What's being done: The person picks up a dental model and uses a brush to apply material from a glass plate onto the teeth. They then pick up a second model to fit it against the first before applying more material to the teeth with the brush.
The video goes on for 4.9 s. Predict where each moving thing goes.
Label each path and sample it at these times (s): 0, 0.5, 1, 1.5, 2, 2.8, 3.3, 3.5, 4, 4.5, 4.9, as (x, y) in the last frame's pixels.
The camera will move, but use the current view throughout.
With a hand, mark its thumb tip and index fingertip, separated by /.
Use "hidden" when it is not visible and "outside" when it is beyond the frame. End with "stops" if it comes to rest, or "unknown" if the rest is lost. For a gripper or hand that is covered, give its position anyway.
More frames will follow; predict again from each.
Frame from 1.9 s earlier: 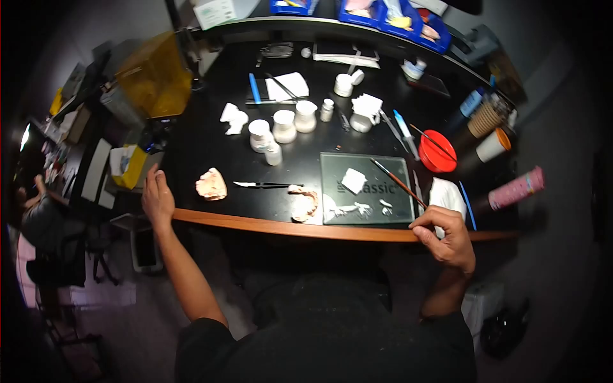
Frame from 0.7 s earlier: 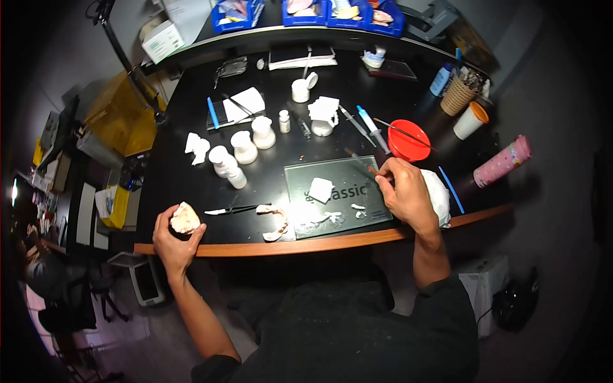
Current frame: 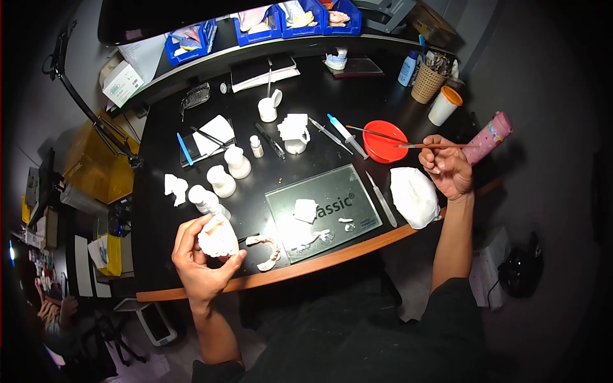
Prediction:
pale peach plaster dental model: (217, 237) (246, 239) (275, 227) (288, 234) (298, 236) (294, 243) (288, 250) (284, 251) (275, 202) (277, 218) (274, 218)
fine brush with reddish-brown handle: (438, 146) (422, 141) (450, 201) (357, 209) (362, 211) (341, 235) (368, 229) (370, 239) (372, 251) (385, 248) (416, 150)
left hand: (241, 252)/(212, 217) (276, 248)/(246, 215) (296, 234)/(266, 199) (314, 247)/(284, 209) (321, 251)/(292, 211) (317, 254)/(286, 218) (305, 270)/(275, 233) (292, 279)/(270, 234) (266, 234)/(273, 186) (272, 241)/(275, 195) (271, 242)/(274, 196)
right hand: (442, 160)/(426, 144) (416, 141)/(409, 140) (453, 199)/(448, 195) (342, 202)/(339, 205) (347, 204)/(335, 194) (317, 240)/(318, 219) (355, 224)/(350, 211) (348, 230)/(350, 222) (351, 242)/(353, 239) (367, 240)/(370, 238) (400, 150)/(398, 148)

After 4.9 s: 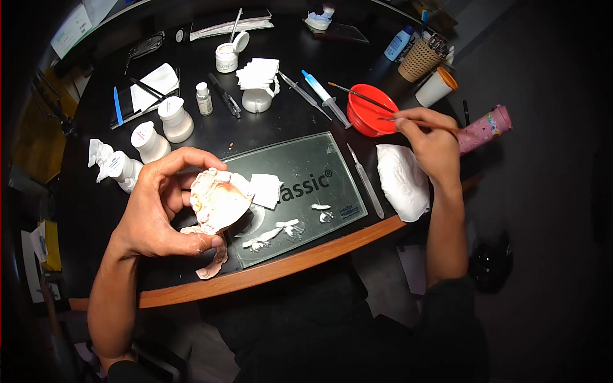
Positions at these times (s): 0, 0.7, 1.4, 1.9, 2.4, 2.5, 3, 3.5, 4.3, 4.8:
pale peach plaster dental model: (220, 200) (226, 203) (239, 211) (234, 208) (237, 210) (238, 210) (241, 213) (230, 197) (234, 201) (236, 202)
fine brush with reddish-brown handle: (421, 124) (446, 195) (370, 237) (384, 246) (377, 248) (377, 247) (379, 249) (353, 258) stops
left hand: (214, 242)/(220, 166) (224, 240)/(228, 162) (225, 250)/(237, 187) (228, 248)/(236, 175) (228, 248)/(239, 181) (228, 249)/(241, 181) (227, 256)/(242, 186) (226, 237)/(227, 163) (224, 244)/(228, 169) (226, 245)/(230, 170)
right hand: (400, 120)/(397, 118) (431, 181)/(428, 183) (346, 227)/(349, 219) (358, 235)/(361, 231) (350, 233)/(354, 231) (350, 235)/(354, 232) (348, 240)/(352, 234) (321, 244)/(325, 242) stops

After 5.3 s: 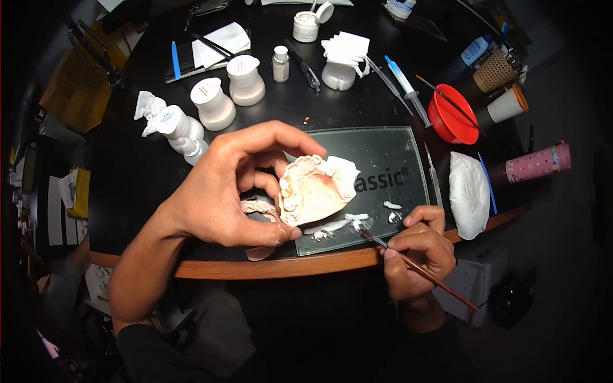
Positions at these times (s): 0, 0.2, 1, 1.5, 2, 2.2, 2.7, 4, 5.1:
pale peach plaster dental model: (314, 190) (315, 196) (311, 220) stops
fine brush with reddish-brown handle: (419, 269) (432, 268) (361, 271) stops
left hand: (297, 232)/(318, 155) (290, 241)/(318, 164) (281, 260)/(327, 188) (281, 262)/(323, 193) (281, 257)/(328, 192) (280, 256)/(328, 191) (279, 258)/(325, 192) stops
right hand: (389, 250)/(395, 248) (404, 256)/(408, 249) (327, 255)/(330, 253) (326, 253)/(323, 256) stops

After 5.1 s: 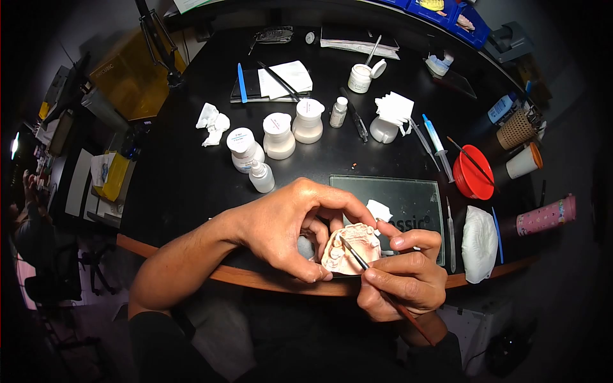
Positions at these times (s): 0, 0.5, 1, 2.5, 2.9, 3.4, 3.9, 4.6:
pale peach plaster dental model: (351, 249) (352, 249) (345, 261) (344, 263) (344, 258) (356, 241) stops
fine brush with reddish-brown handle: (387, 291) (386, 291) (403, 284) (397, 287) (437, 284) (449, 292) stops
left hand: (324, 276)/(367, 229) (323, 276)/(367, 229) (317, 281)/(369, 238) (311, 282)/(361, 244) (314, 284)/(365, 234) (328, 265)/(370, 210) stops
right hand: (359, 276)/(362, 274) (359, 277)/(362, 276) (378, 275)/(380, 270) (373, 278)/(371, 278) (423, 282)/(428, 274) (436, 282)/(437, 275) stops

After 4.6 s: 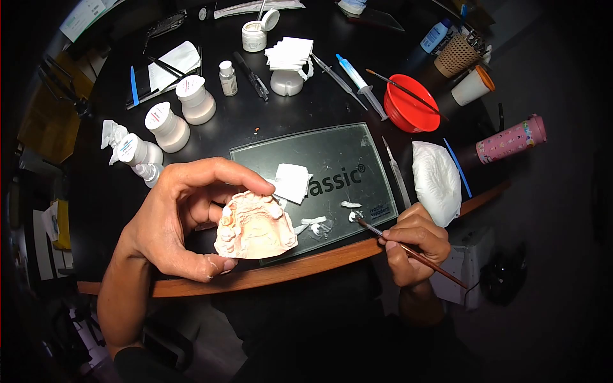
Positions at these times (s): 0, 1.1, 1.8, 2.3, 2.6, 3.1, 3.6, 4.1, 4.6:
fine brush with reddish-brown handle: (411, 252) (410, 252) (406, 266) (330, 271) (321, 270) stops
left hand: (226, 263)/(263, 184) (228, 264)/(265, 184) (235, 269)/(267, 194) (236, 272)/(272, 204) stops
right hand: (391, 243)/(388, 235) (390, 242)/(386, 234) (388, 260)/(384, 252) (301, 261)/(300, 253) (296, 259)/(290, 256) stops

